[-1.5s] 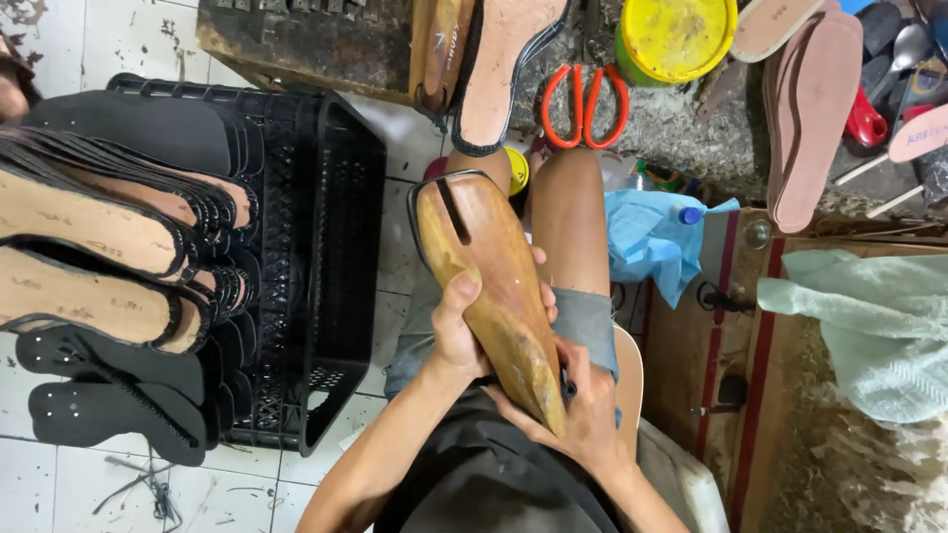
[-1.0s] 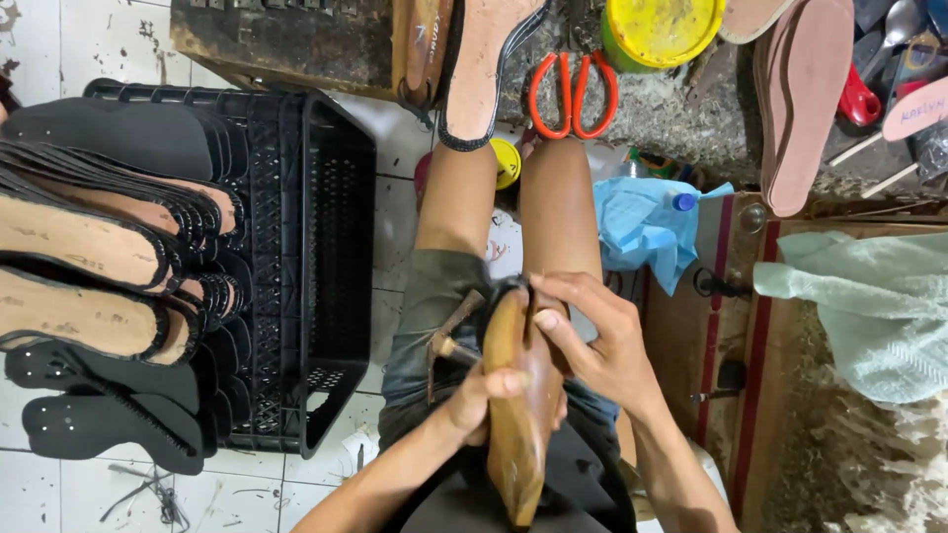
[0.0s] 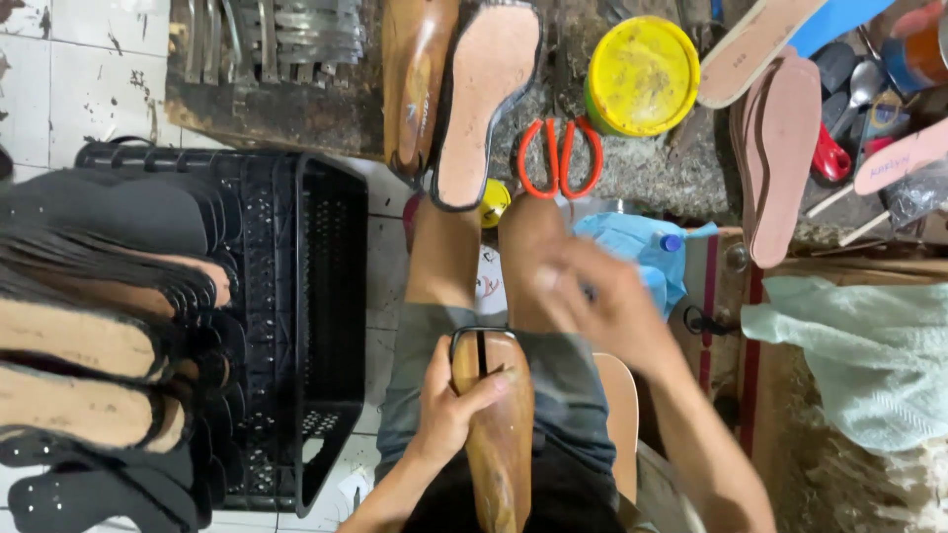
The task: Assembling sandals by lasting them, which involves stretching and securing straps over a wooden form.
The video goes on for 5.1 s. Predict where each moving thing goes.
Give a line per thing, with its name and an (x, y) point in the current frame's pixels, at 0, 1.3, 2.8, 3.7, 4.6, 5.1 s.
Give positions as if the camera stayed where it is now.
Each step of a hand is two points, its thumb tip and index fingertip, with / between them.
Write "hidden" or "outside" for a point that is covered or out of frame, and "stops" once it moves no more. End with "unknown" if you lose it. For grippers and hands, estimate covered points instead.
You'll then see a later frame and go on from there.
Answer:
wooden shoe last with insole: (496, 422) (485, 347) (536, 521) (529, 527) (527, 532) outside
thin black strap: hidden outside (583, 502) (543, 509) (528, 520) outside
left hand: (506, 376)/(482, 360) (488, 301)/(477, 301) (532, 519)/(508, 438) (499, 525)/(492, 456) outside/(517, 460) outside/(553, 482)
right hand: (536, 283)/(527, 267) outside (598, 507)/(590, 502) (584, 496)/(581, 487) (575, 482)/(562, 478) (583, 495)/(522, 490)

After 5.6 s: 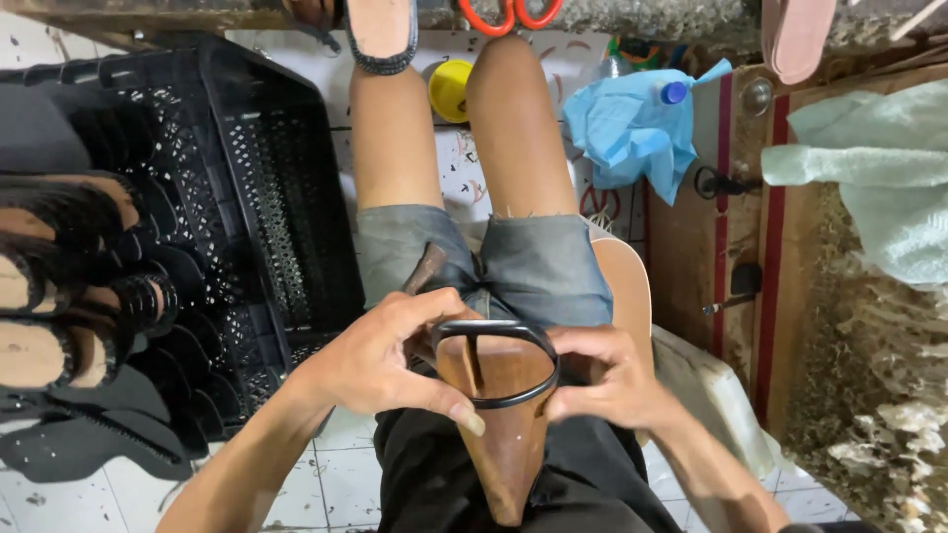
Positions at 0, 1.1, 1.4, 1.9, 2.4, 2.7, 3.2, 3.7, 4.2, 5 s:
wooden shoe last with insole: (501, 415) (510, 402) (514, 401) (520, 400) (524, 401) (513, 418) (513, 423) (512, 370) (435, 228) (457, 160)
thin black strap: (507, 401) (534, 373) (539, 371) (540, 371) (541, 372) (519, 403) (507, 421) (507, 329) (403, 186) (378, 171)
left hand: (478, 419)/(453, 354) (472, 370)/(475, 367) (476, 355)/(480, 342) (477, 344)/(482, 337) (490, 336)/(491, 331) (484, 378)/(527, 340) (472, 390)/(497, 349) (462, 280)/(551, 282) (351, 216)/(368, 182) (463, 152)/(475, 145)
right hand: (544, 408)/(522, 363) (546, 354)/(547, 298) (557, 356)/(551, 291) (559, 354)/(551, 290) (556, 355)/(547, 296) (532, 386)/(521, 318) (521, 405)/(509, 344) (529, 301)/(522, 237) (497, 319)/(512, 238) (545, 38)/(529, 21)

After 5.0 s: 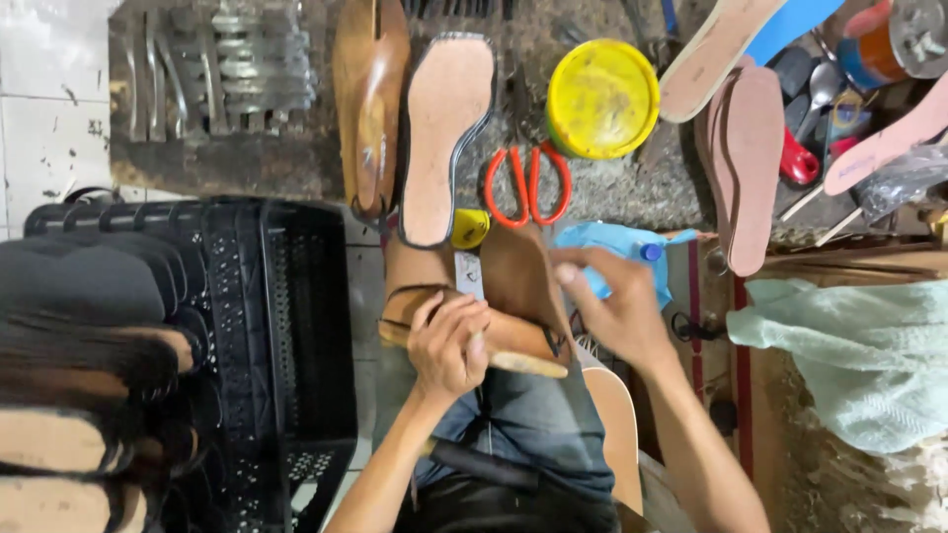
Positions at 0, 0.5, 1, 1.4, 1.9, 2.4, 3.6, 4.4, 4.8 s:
wooden shoe last with insole: (477, 333) (481, 316) (481, 320) (485, 323) (479, 329) (466, 374) (487, 312) (485, 326) (486, 323)
thin black strap: (403, 326) (403, 311) (401, 314) (404, 311) (428, 317) (438, 337) (543, 321) (541, 333) (542, 330)
thin black strap: hidden hidden hidden outside (651, 218) (599, 458) (478, 366) stops
left hand: (484, 332)/(492, 319) (473, 317)/(494, 304) (472, 319)/(494, 306) (473, 320)/(495, 308) (480, 381)/(485, 378) (481, 398)/(465, 360) (447, 366)/(441, 340) (447, 363)/(439, 353) (445, 360)/(452, 348)
right hand: (557, 269)/(545, 253) outside outside outside (621, 326)/(618, 287) (599, 464)/(591, 458) (481, 369)/(479, 377) stops

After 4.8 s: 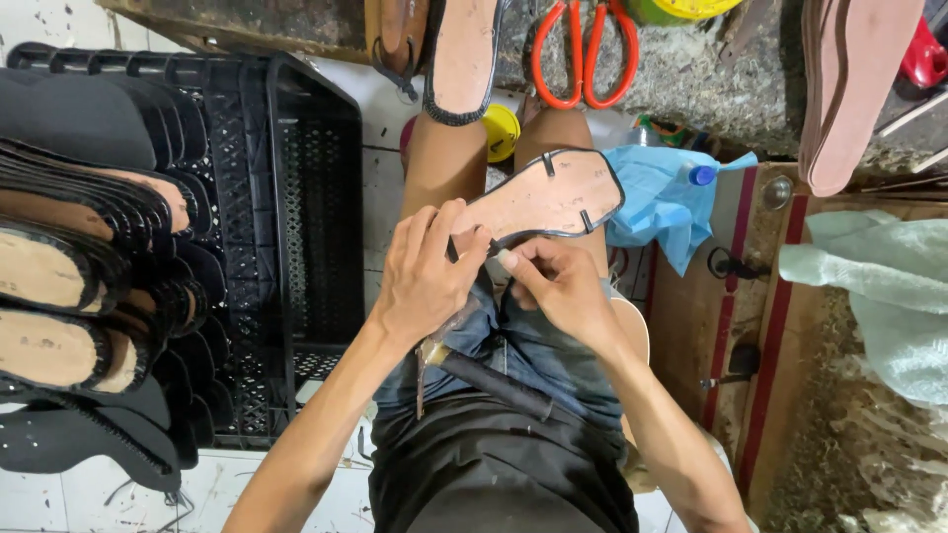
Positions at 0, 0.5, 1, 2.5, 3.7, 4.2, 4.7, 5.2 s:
wooden shoe last with insole: (521, 207) (503, 200) (503, 266) (525, 225) (527, 230) (522, 211) (523, 194) (548, 246)
thin black strap: (587, 221) (560, 187) (549, 210) (584, 212) (584, 216) (576, 202) (571, 193) (597, 228)
thin black strap: (501, 255) (527, 284) (522, 314) (510, 261) (507, 240) (497, 215) (495, 188) (523, 259)
left hand: (472, 243)/(480, 232) (472, 273)/(443, 226) (468, 329)/(446, 260) (490, 272)/(512, 205) (477, 295)/(510, 212) (504, 253)/(504, 198) (493, 240)/(497, 182) (511, 259)/(514, 217)
right hand: (505, 260)/(508, 269) (572, 327)/(561, 331) (591, 342)/(578, 352) (536, 299)/(520, 314) (497, 280)/(491, 288) (491, 287)/(507, 279) (491, 233)/(500, 208) (491, 319)/(542, 276)

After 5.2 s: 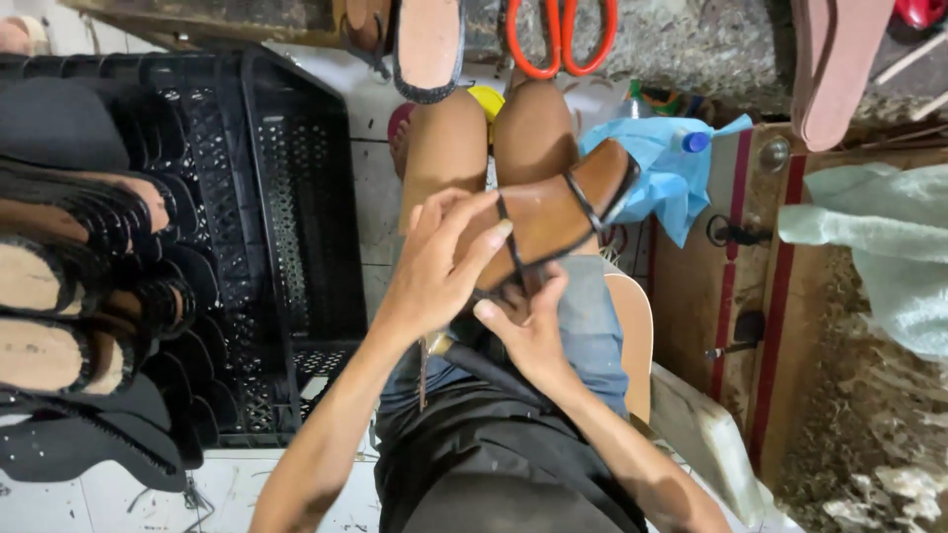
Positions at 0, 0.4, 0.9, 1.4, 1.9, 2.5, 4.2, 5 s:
wooden shoe last with insole: (533, 222) (491, 261) (495, 202) (490, 209) (486, 206) (478, 197) (490, 209) (490, 209)
thin black strap: (582, 200) (466, 200) (436, 192) (405, 175) (369, 184) hidden (302, 64) hidden
thin black strap: (508, 237) (513, 274) (501, 195) (486, 196) (464, 195) (470, 165) (388, 59) hidden
left hand: (494, 236)/(495, 194) (421, 208)/(427, 187) (435, 229)/(382, 182) (509, 244)/(496, 167) (494, 214)/(475, 151) (460, 151)/(463, 141) unknown
right hand: (481, 300)/(531, 254) (576, 304)/(538, 246) (554, 238)/(582, 169) (525, 224)/(539, 178) outside unknown

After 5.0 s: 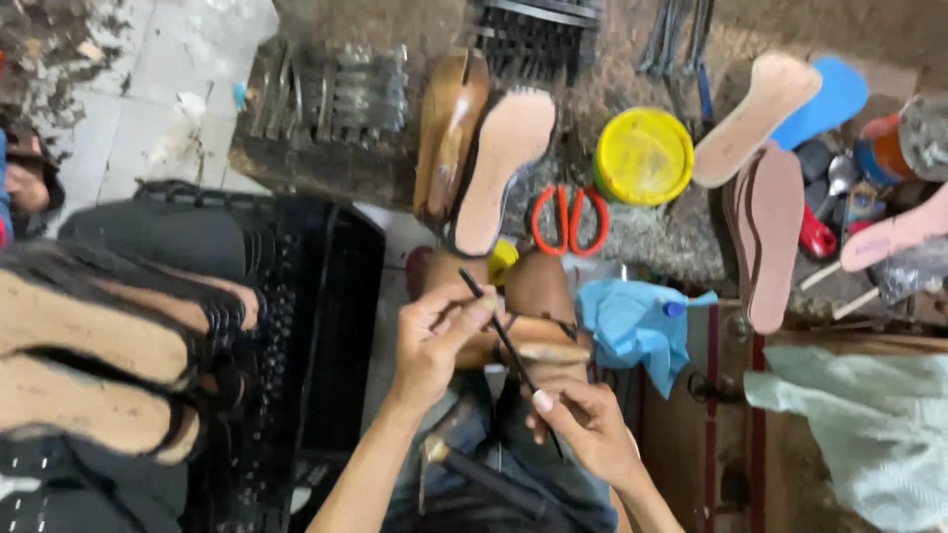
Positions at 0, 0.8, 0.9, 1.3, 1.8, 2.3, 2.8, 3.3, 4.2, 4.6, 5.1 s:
wooden shoe last with insole: (511, 343) (484, 364) (490, 357) (524, 333) (521, 341) (521, 341) (518, 333) (502, 352) (516, 371) (516, 351) (519, 341)
thin black strap: hidden (459, 342) (488, 365) (573, 362) (571, 363) (567, 361) (566, 356) (544, 330) (570, 358) (562, 350) (558, 342)
thin black strap: hidden (516, 386) (513, 382) (502, 367) (490, 363) (481, 346) (480, 338) (474, 384) (521, 378) hidden hidden
thin black strap: (511, 352) (570, 451) (562, 449) (539, 380) (518, 380) (517, 381) (517, 386) (540, 416) (537, 369) (529, 373) (527, 362)
left hand: (494, 306)/(497, 300) (498, 382)/(490, 362) (536, 395)/(495, 352) (490, 369)/(507, 321) (476, 372)/(481, 343) (481, 364)/(491, 354) (486, 356)/(489, 349) (473, 418)/(456, 365) (469, 363)/(463, 341) (503, 361)/(533, 335) (492, 357)/(525, 314)
right hand: (539, 387)/(529, 399) (564, 461)/(574, 439) (575, 459)/(576, 437) (546, 397)/(542, 405) (513, 381)/(510, 388) (507, 382)/(506, 387) (525, 407)/(524, 407) (582, 443)/(569, 447) (544, 394)/(536, 409) (537, 404)/(533, 404) (538, 397)/(531, 410)

